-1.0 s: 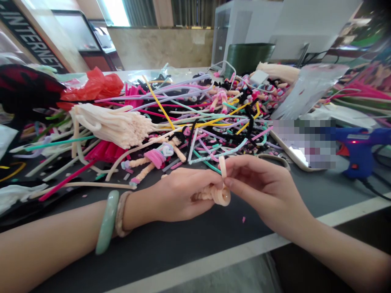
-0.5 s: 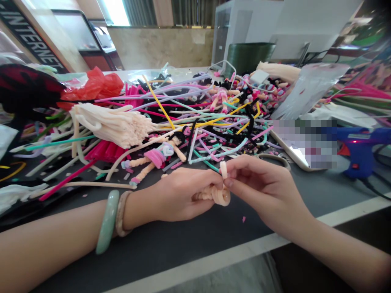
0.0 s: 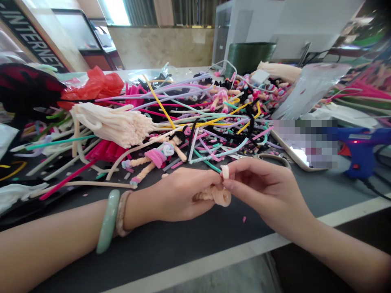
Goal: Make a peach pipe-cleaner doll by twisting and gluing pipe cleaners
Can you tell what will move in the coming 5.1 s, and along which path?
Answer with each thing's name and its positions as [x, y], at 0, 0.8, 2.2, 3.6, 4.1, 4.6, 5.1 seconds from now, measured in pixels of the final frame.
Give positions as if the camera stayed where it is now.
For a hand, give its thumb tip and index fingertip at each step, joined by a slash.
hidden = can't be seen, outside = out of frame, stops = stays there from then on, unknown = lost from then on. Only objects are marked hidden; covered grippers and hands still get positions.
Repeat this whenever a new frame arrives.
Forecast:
peach pipe-cleaner doll: [214, 194] [214, 191] [213, 191] [213, 190] [213, 188] [212, 187] [210, 178]
left hand: [212, 196]/[221, 192] [212, 194]/[223, 189] [211, 193]/[222, 186] [210, 192]/[220, 186] [210, 192]/[218, 183] [209, 190]/[218, 184] [207, 181]/[212, 174]
right hand: [226, 182]/[224, 181] [226, 182]/[223, 184] [227, 187]/[226, 195] [241, 195]/[234, 198] [248, 184]/[237, 186] [240, 176]/[233, 188] [238, 181]/[237, 184]

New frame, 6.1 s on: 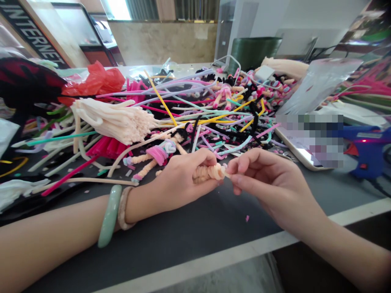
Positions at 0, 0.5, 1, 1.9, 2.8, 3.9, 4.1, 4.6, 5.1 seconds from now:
left hand: [218, 181]/[215, 170] [215, 179]/[213, 170] [218, 178]/[213, 169] [218, 180]/[215, 172] [216, 178]/[211, 171] [216, 176]/[217, 168] [215, 178]/[216, 171] [214, 184]/[217, 177] [215, 187]/[216, 180]
right hand: [232, 177]/[241, 174] [230, 179]/[241, 181] [233, 174]/[245, 179] [234, 173]/[249, 172] [233, 172]/[245, 172] [234, 170]/[253, 175] [234, 167]/[257, 172] [235, 167]/[267, 173] [234, 171]/[269, 178]

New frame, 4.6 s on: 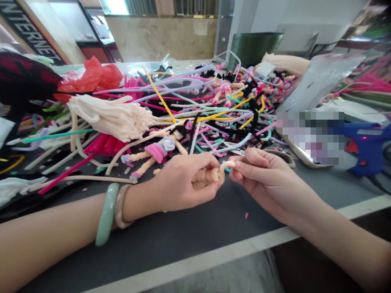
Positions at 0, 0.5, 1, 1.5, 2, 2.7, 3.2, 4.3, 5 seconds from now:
left hand: [213, 182]/[216, 175] [214, 184]/[215, 177] [214, 182]/[216, 174] [211, 181]/[217, 163] [211, 180]/[225, 174] [212, 177]/[222, 171] [212, 175]/[221, 170] [216, 176]/[221, 169] [215, 185]/[226, 177]
right hand: [235, 164]/[267, 170] [233, 168]/[269, 175] [229, 176]/[269, 184] [226, 179]/[259, 190] [227, 182]/[257, 193] [225, 187]/[249, 185] [222, 184]/[239, 175] [234, 165]/[237, 164] [225, 176]/[226, 172]

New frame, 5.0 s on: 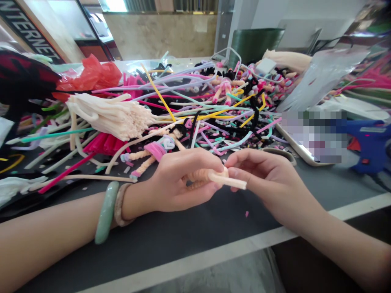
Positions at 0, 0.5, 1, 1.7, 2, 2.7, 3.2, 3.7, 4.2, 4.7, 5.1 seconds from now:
peach pipe-cleaner doll: [210, 176] [214, 183] [216, 184] [220, 185] [220, 185] [220, 184] [219, 183] stops
left hand: [215, 184]/[226, 176] [217, 187]/[230, 187] [217, 190]/[233, 191] [218, 192]/[233, 192] [216, 190]/[229, 192] [222, 187]/[228, 191] [215, 187]/[228, 191] [215, 187]/[227, 190] [216, 188]/[230, 189] stops
right hand: [225, 175]/[226, 171] [226, 175]/[226, 175] [226, 175]/[227, 178] [228, 175]/[229, 180] [227, 175]/[228, 182] [227, 174]/[228, 180] [230, 173]/[230, 179] [245, 176]/[241, 179] [232, 206]/[233, 201] [233, 199]/[229, 198] [236, 196]/[236, 212]

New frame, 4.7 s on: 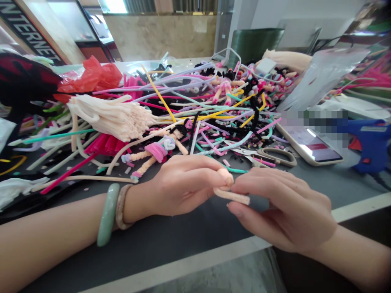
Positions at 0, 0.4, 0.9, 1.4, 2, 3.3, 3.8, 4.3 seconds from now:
left hand: [217, 190]/[230, 189] [218, 188]/[230, 189] [217, 185]/[230, 191] [217, 186]/[229, 190] [223, 194]/[225, 192] [217, 182]/[226, 184] stops
right hand: [233, 199]/[230, 199] [237, 197]/[237, 212] [248, 197]/[252, 220] [240, 200]/[243, 213] [225, 194]/[232, 200] [226, 182]/[230, 172] [225, 183]/[230, 176] [227, 183]/[230, 178]

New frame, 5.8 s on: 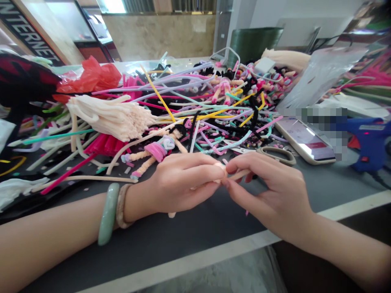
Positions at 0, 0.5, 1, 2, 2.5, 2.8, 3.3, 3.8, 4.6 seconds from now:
right hand: [232, 178]/[229, 176] [230, 179]/[228, 176] [226, 181]/[226, 176] [230, 176]/[233, 171] [232, 176]/[236, 167] [229, 177]/[238, 170] [229, 175]/[235, 174] [227, 174]/[231, 177] [227, 179]/[230, 175]

